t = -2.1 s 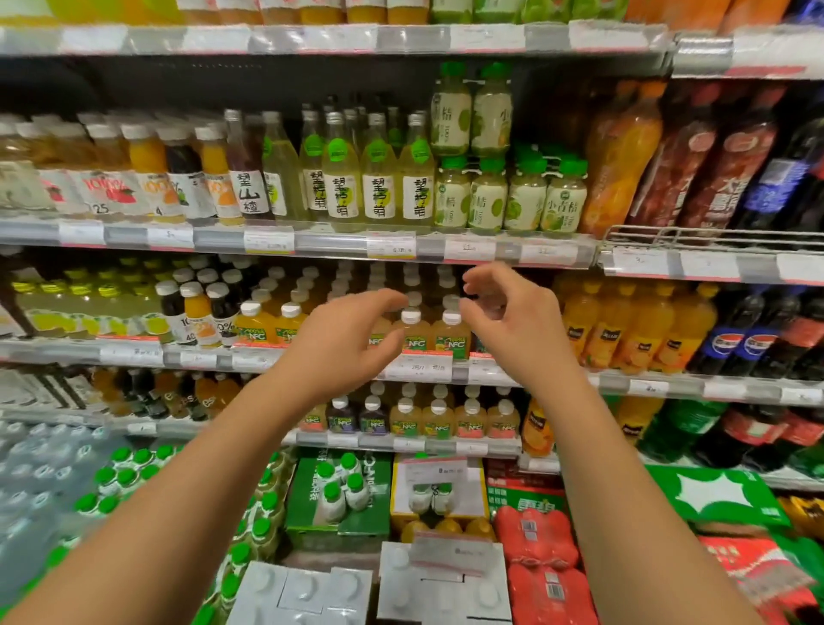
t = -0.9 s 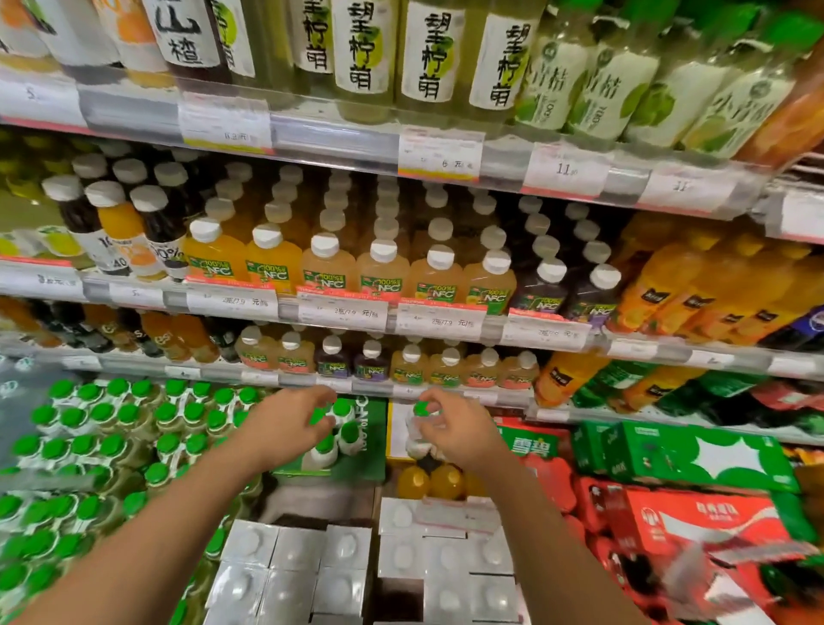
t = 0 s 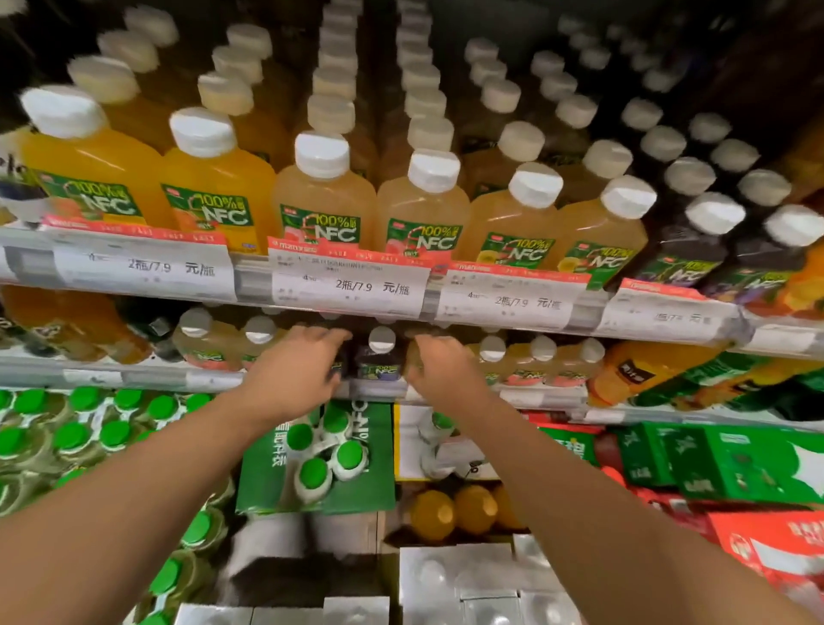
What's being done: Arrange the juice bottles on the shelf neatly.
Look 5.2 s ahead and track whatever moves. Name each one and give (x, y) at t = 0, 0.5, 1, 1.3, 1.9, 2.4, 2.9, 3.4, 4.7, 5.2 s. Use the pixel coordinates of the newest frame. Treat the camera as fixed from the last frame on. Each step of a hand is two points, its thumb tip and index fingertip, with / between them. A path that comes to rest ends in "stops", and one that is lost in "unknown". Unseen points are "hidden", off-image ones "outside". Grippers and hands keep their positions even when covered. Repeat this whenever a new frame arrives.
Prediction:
purple NFC grape juice bottle: (380, 357) (380, 357) (391, 363) (391, 359) (391, 369) (356, 370) (311, 381) (311, 382) (462, 394) (529, 394)
peach NFC juice bottle: (530, 362) (527, 363) (523, 365) (527, 367) (544, 371) (447, 363) (389, 354) (375, 354) stops
left hand: (337, 372)/(346, 330) (388, 360)/(391, 334) (373, 375)/(393, 354) (374, 369)/(394, 344) (375, 376)/(388, 344) (337, 368)/(343, 341) (290, 388)/(293, 358) (293, 389)/(294, 359) (452, 392)/(460, 363) (522, 387)/(534, 360)
right hand: (412, 363)/(414, 344) (496, 351)/(507, 366) (534, 366)/(541, 343) (542, 370)/(544, 356) (561, 385)/(571, 357) (463, 377)/(475, 348) (398, 353)/(413, 338) (378, 346)/(381, 339) (578, 367)/(592, 360) (584, 362)/(586, 341)

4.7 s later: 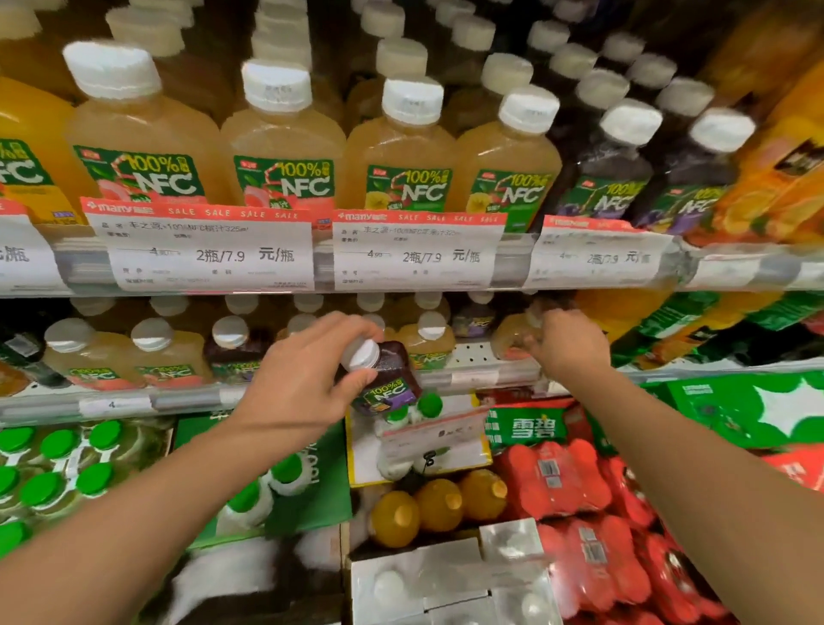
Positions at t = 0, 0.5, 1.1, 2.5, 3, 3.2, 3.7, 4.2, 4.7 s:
purple NFC grape juice bottle: (384, 375) (454, 368) (487, 352) (484, 339) stops
peach NFC juice bottle: (519, 335) (520, 336) (558, 349) (551, 370) (516, 375) (494, 372) (445, 372) (380, 374) (281, 371)
purple NFC grape juice bottle: (237, 352) (237, 352) (237, 352) (237, 352) (237, 352) (237, 352) (246, 353) (236, 359) (119, 388)
left hand: (372, 374)/(378, 340) (457, 359)/(466, 327) (503, 345)/(510, 315) (486, 341)/(497, 308) (314, 356)/(323, 332) (246, 354)/(235, 328) (234, 357)/(219, 335) (219, 359)/(221, 320) (93, 392)/(82, 346)
right hand: (525, 333)/(540, 324) (533, 328)/(533, 305) (573, 347)/(582, 325) (564, 373)/(573, 344) (532, 376)/(540, 346) (508, 373)/(514, 345) (457, 376)/(464, 346) (395, 377)/(397, 344) (282, 368)/(290, 338)

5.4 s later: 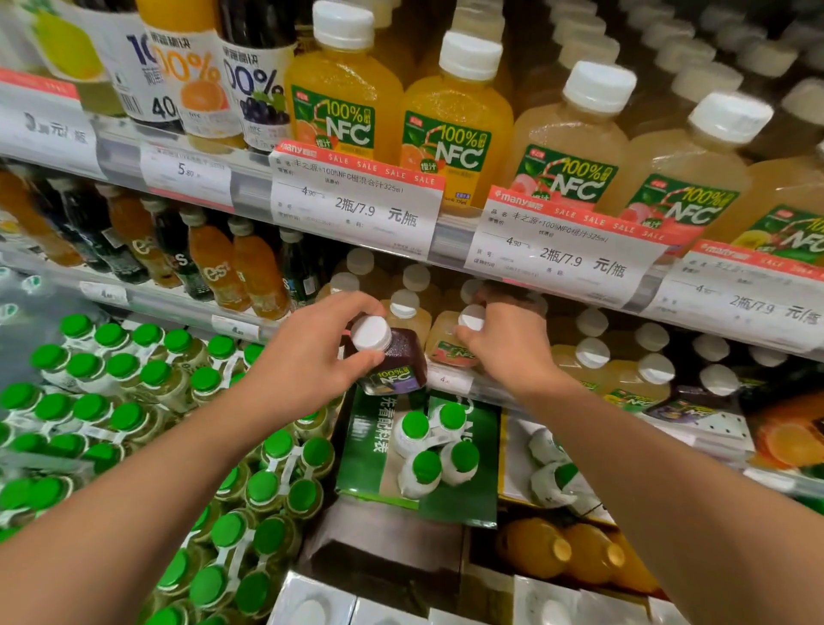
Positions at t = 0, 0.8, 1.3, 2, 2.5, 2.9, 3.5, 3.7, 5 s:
purple NFC grape juice bottle: (388, 357) (411, 364) (520, 393) (799, 457) (752, 412) (734, 408) (747, 415) (748, 409) (732, 407)
left hand: (382, 356)/(382, 317) (412, 360)/(412, 323) (537, 398)/(543, 359) (706, 426)/(747, 389) (706, 426)/(750, 383) (713, 430)/(752, 385) (706, 434)/(724, 403) (707, 434)/(722, 405) outside
right hand: (459, 321)/(484, 339) (480, 355)/(474, 327) (511, 428)/(524, 379) (798, 486)/outside (772, 441)/(793, 431) (757, 430)/(772, 386) (769, 420)/(790, 394) (768, 407)/(789, 393) outside

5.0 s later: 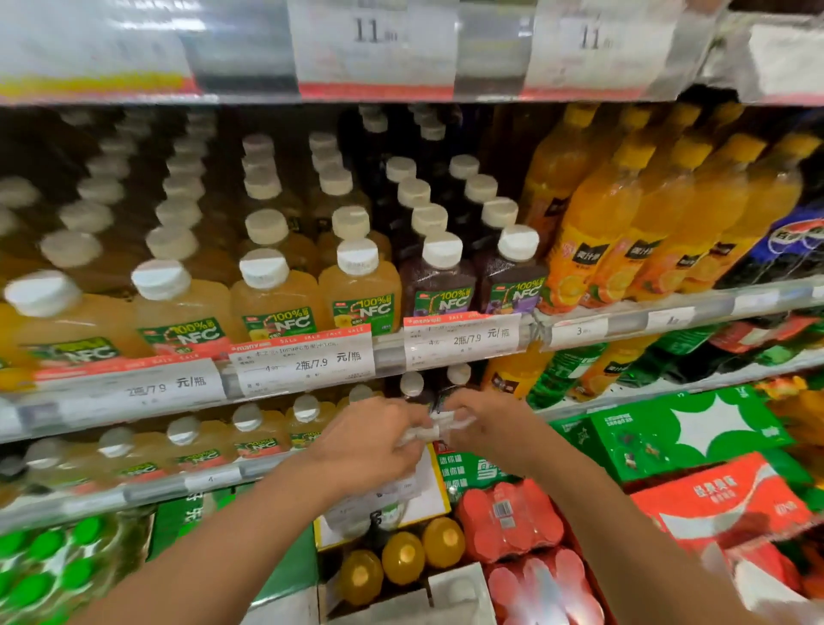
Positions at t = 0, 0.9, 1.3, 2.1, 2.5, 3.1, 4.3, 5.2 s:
left hand: (418, 440)/(429, 426) (93, 539)/(177, 414) unknown
right hand: (447, 434)/(449, 412) (317, 477)/(300, 384) unknown

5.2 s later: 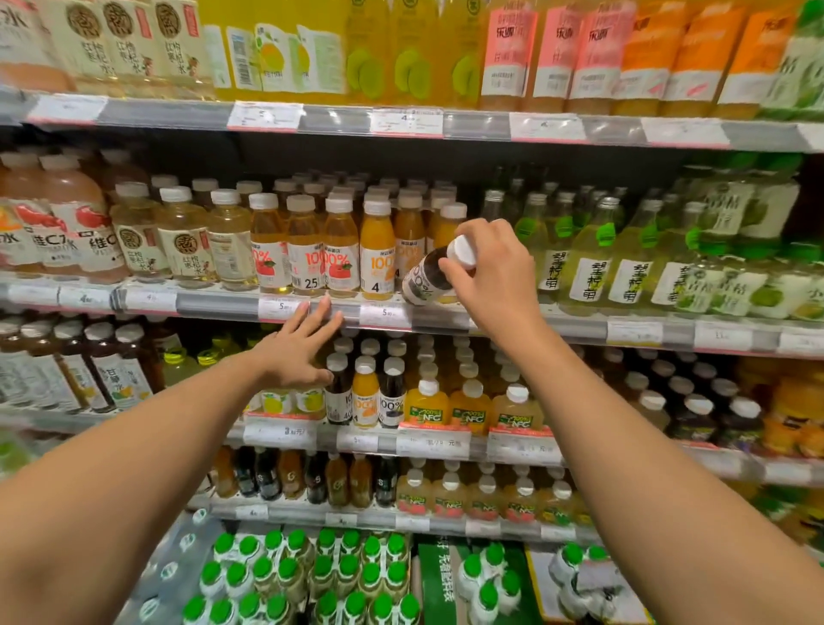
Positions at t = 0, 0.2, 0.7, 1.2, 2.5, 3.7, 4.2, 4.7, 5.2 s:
dark 100% juice bottle with white label: (435, 273) (441, 307) (431, 355) (424, 350) (352, 389) (380, 390) (376, 388) (371, 397) (371, 397)
orange 100% juice bottle with white label: (366, 392) (366, 392) (366, 392) hidden (294, 388) (299, 400) (302, 405) (296, 409) (294, 411)
dark 100% juice bottle with white label: (393, 393) (393, 393) (393, 393) (393, 393) (393, 393) (393, 393) (393, 393) (361, 393) (358, 391)
left hand: (332, 379)/(340, 315) (332, 377)/(339, 314) (325, 388)/(340, 359) (362, 384)/(367, 362) (290, 373)/(295, 348) (296, 382)/(303, 356) (298, 388)/(305, 363) (293, 391)/(300, 366) (291, 394)/(299, 367)
right hand: (446, 259)/(460, 237) (457, 293)/(470, 276) (449, 346)/(463, 333) (439, 342)/(449, 325) (366, 378)/(357, 355) (391, 371)/(388, 354) (376, 372)/(387, 367) (361, 372)/(363, 355) (358, 371)/(361, 351)

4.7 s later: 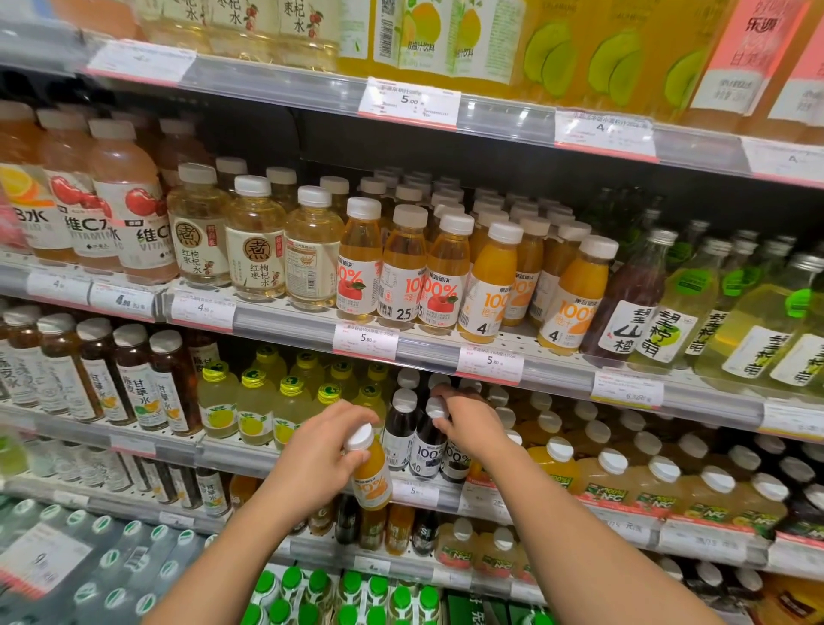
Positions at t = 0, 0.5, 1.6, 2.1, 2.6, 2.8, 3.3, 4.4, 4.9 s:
orange 100% juice bottle with white label: (368, 468) (365, 469) (362, 461) (448, 455) (574, 289) (545, 288) (533, 291) stops
dark 100% juice bottle with white label: (429, 441) (424, 439) (462, 443) stops
left hand: (371, 448)/(380, 415) (368, 451)/(377, 416) (373, 436)/(377, 401) (469, 420)/(470, 389) (458, 420)/(464, 374) (450, 419)/(466, 367) (448, 418)/(462, 374) (444, 430)/(458, 377) (445, 429)/(459, 373)
right hand: (435, 418)/(435, 395) (433, 418)/(434, 391) (410, 418)/(412, 398) (437, 480)/(455, 439) (556, 312)/(592, 277) (534, 305)/(559, 275) (522, 297)/(567, 278) (601, 252)/(623, 210) (599, 257)/(604, 229)

